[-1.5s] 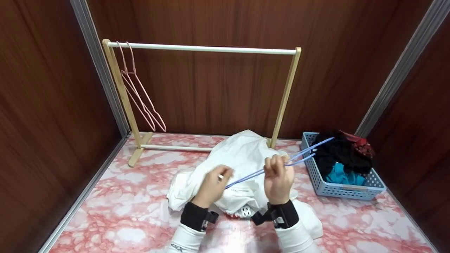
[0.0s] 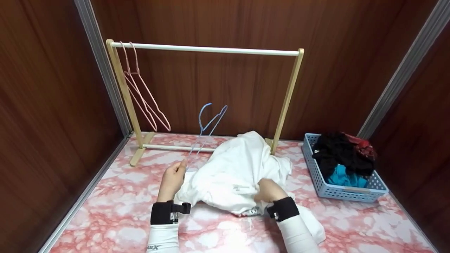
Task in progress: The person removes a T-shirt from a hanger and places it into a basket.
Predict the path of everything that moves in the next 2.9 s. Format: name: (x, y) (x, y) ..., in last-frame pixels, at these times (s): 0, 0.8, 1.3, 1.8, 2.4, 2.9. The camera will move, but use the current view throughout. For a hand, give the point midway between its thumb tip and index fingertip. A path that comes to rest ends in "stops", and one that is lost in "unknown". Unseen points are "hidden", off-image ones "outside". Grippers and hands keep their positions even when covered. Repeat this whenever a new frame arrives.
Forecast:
white cartoon-print T-shirt: (239, 176) (253, 179) (247, 186) (245, 183) (264, 165) hidden
blue clothes hanger: (205, 134) (204, 131) (204, 133) (195, 131) (192, 124) hidden
left hand: (187, 165) (187, 165) (188, 165) (192, 163) (199, 158) unknown
right hand: (261, 192) (279, 149) (255, 182) (256, 180) (278, 163) unknown

